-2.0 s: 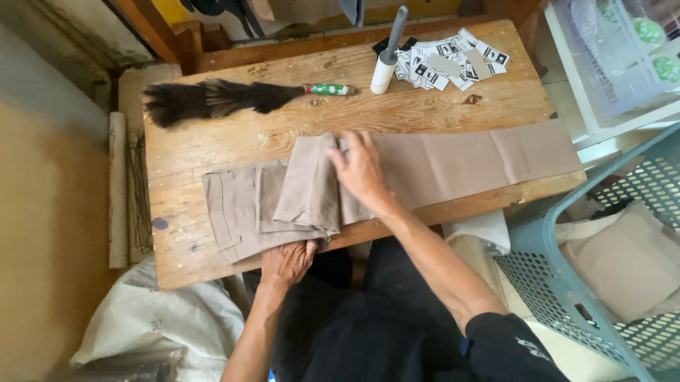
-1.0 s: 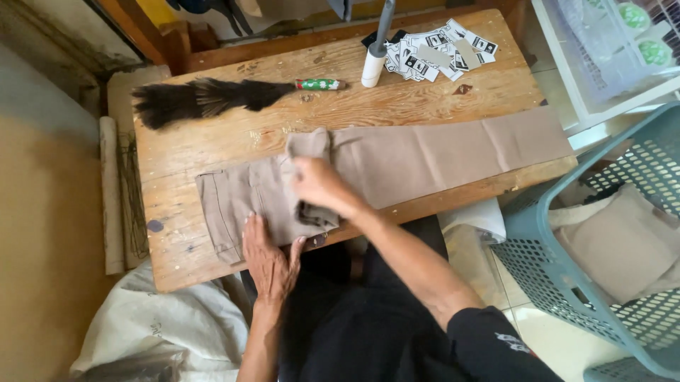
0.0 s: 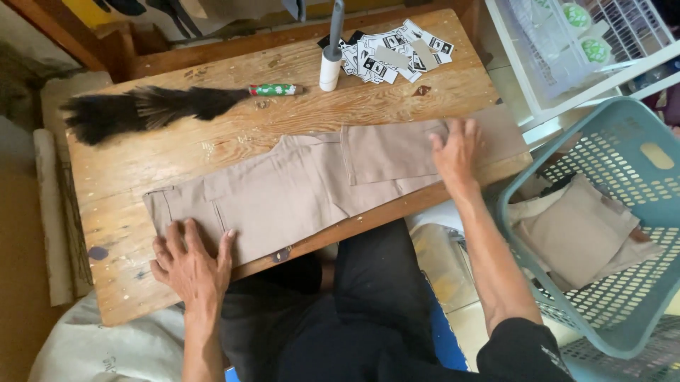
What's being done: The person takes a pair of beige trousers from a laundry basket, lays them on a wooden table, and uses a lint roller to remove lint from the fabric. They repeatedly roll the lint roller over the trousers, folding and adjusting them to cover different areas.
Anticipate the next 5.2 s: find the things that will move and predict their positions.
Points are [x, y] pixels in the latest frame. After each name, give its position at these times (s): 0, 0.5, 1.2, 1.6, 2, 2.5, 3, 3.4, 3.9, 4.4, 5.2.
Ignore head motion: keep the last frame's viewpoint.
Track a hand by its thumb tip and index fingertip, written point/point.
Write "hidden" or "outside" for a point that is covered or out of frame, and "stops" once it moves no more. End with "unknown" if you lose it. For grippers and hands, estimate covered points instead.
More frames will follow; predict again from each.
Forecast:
beige trousers: [327, 173] [334, 170] [341, 170] [329, 172] [330, 170] [311, 175] [310, 182] [333, 171] [320, 173] [321, 176] [309, 178]
left hand: [232, 235]/[189, 219] [293, 148]/[291, 137] [290, 136]/[286, 135] [289, 134]/[286, 131] [290, 132]/[291, 127] [251, 154]/[246, 144] [163, 256]/[146, 250] [163, 282]/[159, 261] [181, 270]/[152, 263] [179, 278]/[156, 266] [165, 274]/[146, 272]
right hand: [429, 137]/[447, 127] [360, 167]/[362, 167] [518, 120]/[532, 131] [521, 114]/[551, 122] [343, 137]/[344, 125] [304, 131]/[310, 130] [291, 137]/[287, 129] [258, 150]/[254, 136] [186, 179]/[191, 176] [237, 147]/[237, 139] [301, 180]/[303, 149]

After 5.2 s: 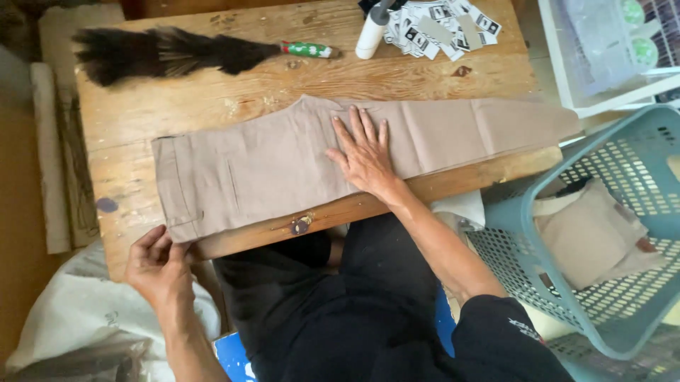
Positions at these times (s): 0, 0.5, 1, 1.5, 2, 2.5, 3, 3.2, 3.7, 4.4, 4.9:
beige trousers: [340, 149] [344, 149] [346, 149] [343, 151] [381, 141] [408, 128] [408, 129] [406, 128] [408, 126] [406, 129] [412, 122]
white lint roller with gray handle: [377, 19] [377, 19] [377, 19] [377, 19] [377, 19] [377, 19] [375, 28] [394, 42] [358, 90] [291, 162] [372, 116]
left hand: [184, 233]/[163, 230] [186, 234]/[164, 227] [188, 233]/[165, 228] [153, 237]/[165, 232] [239, 225]/[214, 217] [269, 210]/[244, 192] [270, 212]/[245, 191] [261, 206]/[245, 191] [261, 205]/[240, 191] [261, 202]/[251, 199] [261, 204]/[252, 203]
right hand: [329, 149]/[335, 117] [461, 112]/[474, 92] [435, 126]/[456, 106] [319, 153]/[331, 117] [356, 144]/[370, 112] [360, 139]/[369, 108] [375, 15]/outside [414, 39]/[421, 34] [363, 134]/[369, 122] [315, 191]/[307, 177] [370, 151]/[370, 140]

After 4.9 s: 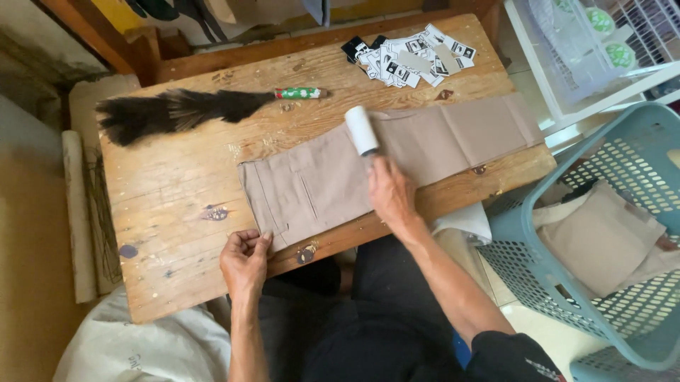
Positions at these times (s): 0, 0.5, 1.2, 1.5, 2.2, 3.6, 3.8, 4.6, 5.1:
beige trousers: [402, 146] [403, 153] [395, 156] [401, 152] [394, 155] [392, 156] [390, 158] stops
white lint roller with gray handle: [367, 143] [399, 143] [401, 168] [314, 225] [319, 225] [284, 198] [278, 181] [261, 188] [262, 197]
left hand: [267, 236]/[259, 235] [267, 235]/[257, 234] [265, 236]/[257, 234] [265, 237]/[256, 233] [262, 239]/[252, 238] [262, 238]/[252, 241] [261, 240]/[248, 244] [174, 257]/[159, 265] [172, 257]/[160, 267]
right hand: [366, 176]/[365, 166] [397, 167]/[397, 157] [392, 200]/[394, 189] [331, 249]/[327, 238] [336, 251]/[333, 242] [306, 218]/[295, 210] [301, 196]/[294, 190] [275, 213]/[271, 209] [267, 225]/[264, 215]

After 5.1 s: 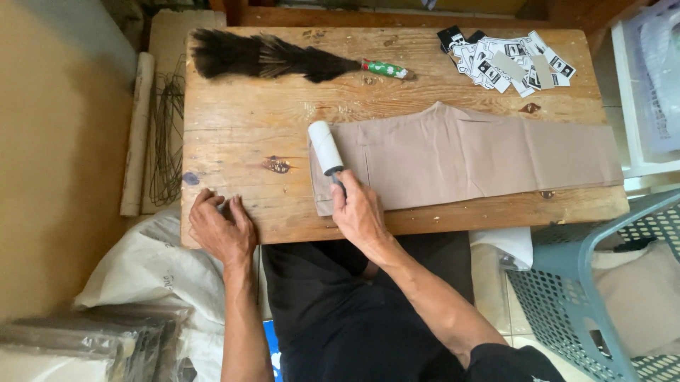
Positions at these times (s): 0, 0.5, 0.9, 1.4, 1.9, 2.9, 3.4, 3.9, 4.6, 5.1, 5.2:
beige trousers: [465, 154] [465, 154] [465, 154] [465, 154] [475, 153] [474, 151] [479, 151] [481, 152] [476, 154] [481, 155] [467, 157]
white lint roller with gray handle: [330, 161] [308, 194] [307, 214] [352, 211] [368, 219] [344, 184] [399, 153] [435, 155] [478, 179] [527, 205] [511, 200]
left hand: [235, 195]/[224, 201] [235, 196]/[223, 204] [236, 195]/[225, 203] [272, 196]/[260, 197] [346, 206]/[336, 188] [330, 208]/[332, 200] [331, 203]/[334, 196] [344, 197]/[328, 184] [347, 198]/[315, 170] [336, 201]/[310, 175] [319, 203]/[295, 180]
right hand: [332, 189]/[330, 180] [316, 215]/[316, 207] [319, 236]/[317, 226] [355, 236]/[357, 226] [378, 243]/[379, 232] [358, 209]/[355, 199] [407, 179]/[403, 169] [438, 184]/[437, 174] [462, 207]/[466, 197] [512, 228]/[519, 219] [501, 226]/[507, 217]

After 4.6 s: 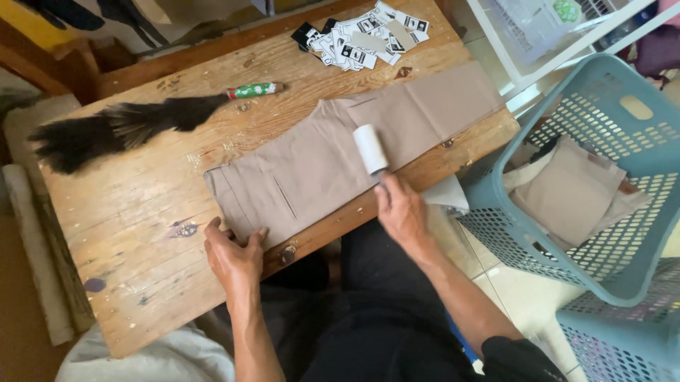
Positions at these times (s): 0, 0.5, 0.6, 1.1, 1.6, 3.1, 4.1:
beige trousers: [359, 142] [364, 141] [353, 148] [320, 175] [314, 172] [314, 178] [310, 180]
white lint roller with gray handle: [375, 161] [428, 165] [411, 168] [305, 184] [289, 170] [382, 152] [392, 184]
left hand: [262, 233]/[217, 222] [253, 241]/[215, 228] [237, 251]/[203, 239] [263, 220]/[253, 196] [262, 181]/[255, 159] stops
right hand: [372, 193]/[372, 182] [425, 191]/[428, 181] [412, 196]/[415, 185] [325, 207]/[318, 197] [301, 197]/[297, 185] [380, 181]/[378, 170] [394, 213]/[393, 202]

